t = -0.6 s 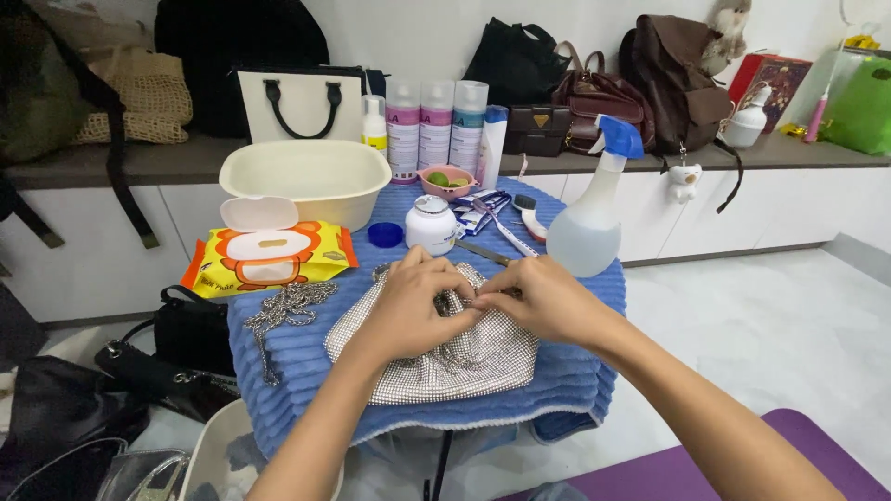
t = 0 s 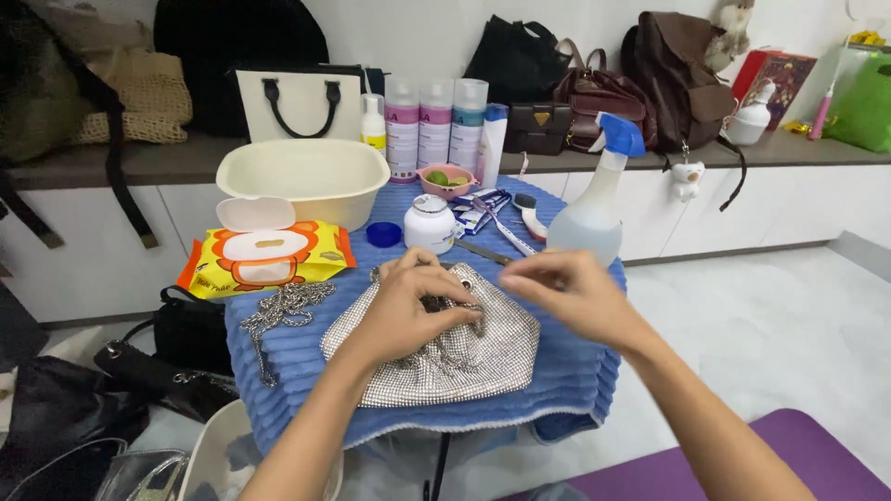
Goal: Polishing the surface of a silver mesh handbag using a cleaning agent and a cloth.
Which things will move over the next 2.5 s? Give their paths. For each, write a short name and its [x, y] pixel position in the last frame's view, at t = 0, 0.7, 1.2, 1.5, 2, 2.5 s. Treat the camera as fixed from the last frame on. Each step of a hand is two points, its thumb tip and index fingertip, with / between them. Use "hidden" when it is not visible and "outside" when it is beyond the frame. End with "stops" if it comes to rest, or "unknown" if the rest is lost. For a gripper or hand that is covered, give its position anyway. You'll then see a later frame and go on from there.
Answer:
left hand: [474, 316]/[475, 305] [474, 317]/[472, 305] [467, 292]/[466, 311] [459, 285]/[457, 311] [459, 284]/[460, 305] [452, 278]/[455, 300]
right hand: [501, 282]/[496, 275] [490, 293]/[503, 311] [483, 286]/[481, 295] [470, 262]/[462, 257] [473, 261]/[467, 263] [482, 278]/[478, 285]

